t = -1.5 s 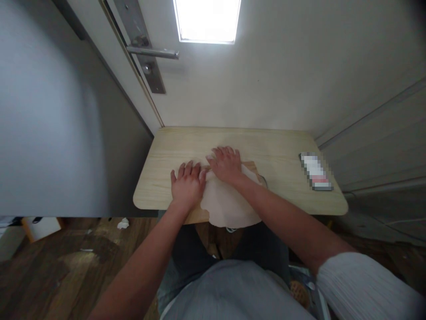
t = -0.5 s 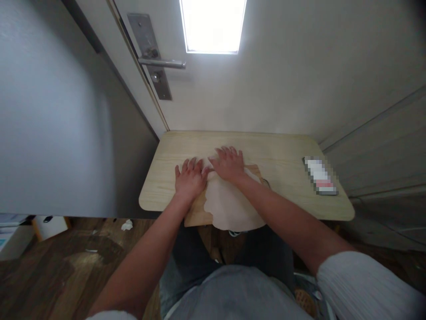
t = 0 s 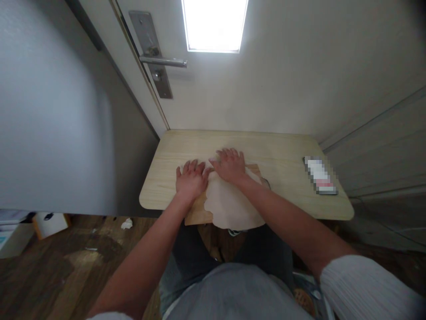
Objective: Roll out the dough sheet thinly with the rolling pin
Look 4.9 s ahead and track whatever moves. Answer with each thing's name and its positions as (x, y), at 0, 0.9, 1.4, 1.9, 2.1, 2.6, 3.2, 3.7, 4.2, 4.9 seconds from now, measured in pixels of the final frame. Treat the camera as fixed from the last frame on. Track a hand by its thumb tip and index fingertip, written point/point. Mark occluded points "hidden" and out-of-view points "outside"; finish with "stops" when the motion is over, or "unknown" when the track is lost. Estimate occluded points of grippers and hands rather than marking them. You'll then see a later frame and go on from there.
wooden rolling pin: (210, 172) (230, 184) (251, 177) (243, 172) (241, 169) (245, 170) (242, 169) (242, 166) stops
left hand: (208, 171)/(205, 165) (216, 190)/(215, 181) (215, 182)/(210, 171) (218, 174)/(213, 167) (231, 161)/(226, 156) (236, 161)/(234, 155) (235, 156)/(231, 158) (238, 151)/(231, 157) (239, 148)/(230, 153) (240, 153)/(232, 157)
right hand: (212, 159)/(218, 152) (238, 190)/(239, 181) (265, 188)/(265, 182) (259, 182)/(259, 175) (252, 179)/(253, 171) (253, 161)/(255, 159) (254, 162)/(255, 164) (253, 156)/(255, 162) (250, 153)/(251, 160) (247, 154)/(250, 160)

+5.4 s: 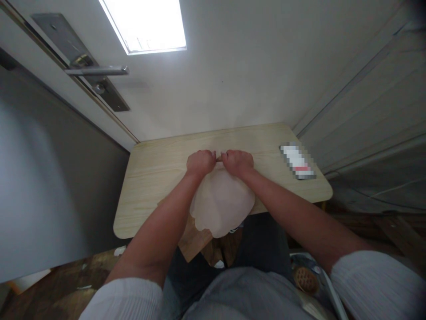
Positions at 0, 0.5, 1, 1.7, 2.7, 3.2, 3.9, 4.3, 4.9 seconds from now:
wooden rolling pin: (219, 164) (219, 162) (218, 161) (222, 170) (220, 167) (218, 163) (220, 168) (223, 180) (223, 177)
left hand: (215, 152)/(209, 159) (215, 149)/(208, 155) (214, 147)/(209, 153) (216, 165)/(212, 159) (216, 158)/(213, 157) (213, 150)/(212, 151) (215, 160)/(213, 158) (217, 175)/(215, 166) (218, 174)/(214, 163)
right hand: (223, 153)/(228, 159) (224, 150)/(228, 156) (223, 148)/(228, 153) (226, 167)/(230, 166) (224, 159)/(227, 155) (223, 151)/(225, 149) (222, 161)/(227, 156) (225, 180)/(231, 166) (229, 169)/(230, 162)

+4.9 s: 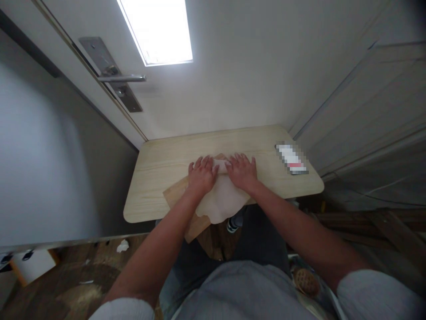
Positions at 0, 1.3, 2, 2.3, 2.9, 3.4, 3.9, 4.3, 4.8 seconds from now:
left hand: (217, 167)/(214, 159) (217, 163)/(215, 156) (218, 166)/(212, 156) (217, 157)/(212, 151) (216, 156)/(212, 154) (217, 172)/(212, 162) (215, 170)/(213, 164) (212, 160)/(211, 150) (211, 147)/(209, 145)
right hand: (227, 163)/(229, 158) (226, 161)/(231, 154) (226, 161)/(228, 154) (225, 155)/(228, 148) (226, 154)/(229, 147) (227, 169)/(230, 160) (227, 164)/(228, 157) (226, 159)/(228, 151) (225, 149)/(229, 144)

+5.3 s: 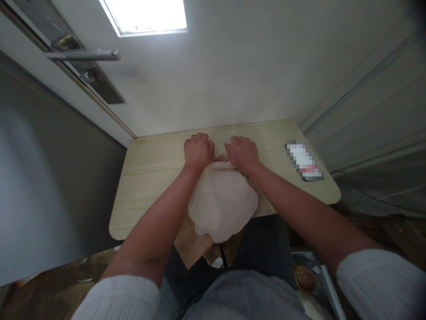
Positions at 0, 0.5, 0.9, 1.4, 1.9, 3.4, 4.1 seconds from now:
wooden rolling pin: (222, 165) (222, 164) (221, 164) (221, 170) (223, 185) (220, 169) (220, 167)
left hand: (211, 141)/(209, 141) (211, 139)/(209, 139) (211, 142)/(209, 142) (214, 160)/(209, 154) (217, 180)/(211, 169) (215, 160)/(210, 156) (211, 150)/(206, 152)
right hand: (227, 144)/(232, 141) (226, 141)/(232, 140) (226, 144)/(232, 142) (227, 160)/(233, 152) (230, 181)/(234, 168) (225, 160)/(229, 151) (224, 151)/(228, 146)

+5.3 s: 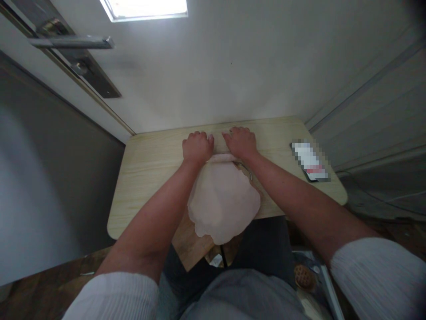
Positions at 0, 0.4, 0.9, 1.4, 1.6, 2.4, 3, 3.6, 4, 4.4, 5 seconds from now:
wooden rolling pin: (221, 158) (222, 162) (223, 172) (224, 194) (223, 190) (222, 164) (222, 168) (224, 191) (222, 182) (221, 170) (220, 162)
left hand: (212, 136)/(205, 140) (212, 144)/(207, 145) (214, 168)/(211, 158) (215, 205)/(209, 184) (214, 194)/(208, 175) (214, 153)/(212, 148) (214, 162)/(212, 156) (216, 199)/(209, 178) (215, 184)/(209, 167) (215, 164)/(211, 155) (214, 147)/(211, 142)
right hand: (224, 133)/(232, 134) (226, 140)/(234, 139) (231, 164)/(235, 155) (234, 205)/(237, 183) (233, 193)/(236, 174) (229, 152)/(233, 142) (229, 161)/(233, 151) (232, 196)/(236, 176) (228, 183)/(234, 166) (226, 164)/(230, 153) (223, 146)/(230, 137)

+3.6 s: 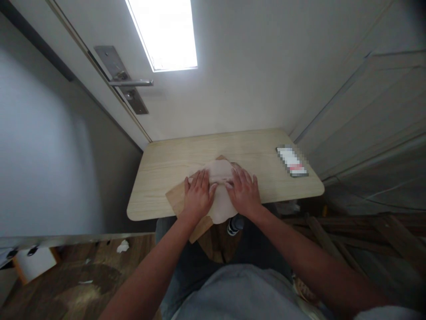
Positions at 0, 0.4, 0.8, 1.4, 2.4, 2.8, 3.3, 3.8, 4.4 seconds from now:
wooden rolling pin: (221, 180) (220, 174) (219, 166) (219, 162) (221, 178) (217, 188) (212, 187) (202, 183) (210, 188)
left hand: (215, 186)/(210, 171) (214, 175)/(210, 164) (214, 161)/(212, 155) (214, 149)/(212, 147) (215, 180)/(212, 172) (215, 200)/(211, 195) (213, 198)/(206, 185) (203, 191)/(197, 179) (210, 202)/(208, 188)
right hand: (227, 184)/(231, 169) (225, 175)/(229, 163) (223, 161)/(226, 154) (221, 149)/(226, 143) (227, 177)/(230, 165) (225, 171)/(225, 164) (212, 168)/(215, 160) (198, 161)/(204, 153) (206, 166)/(209, 156)

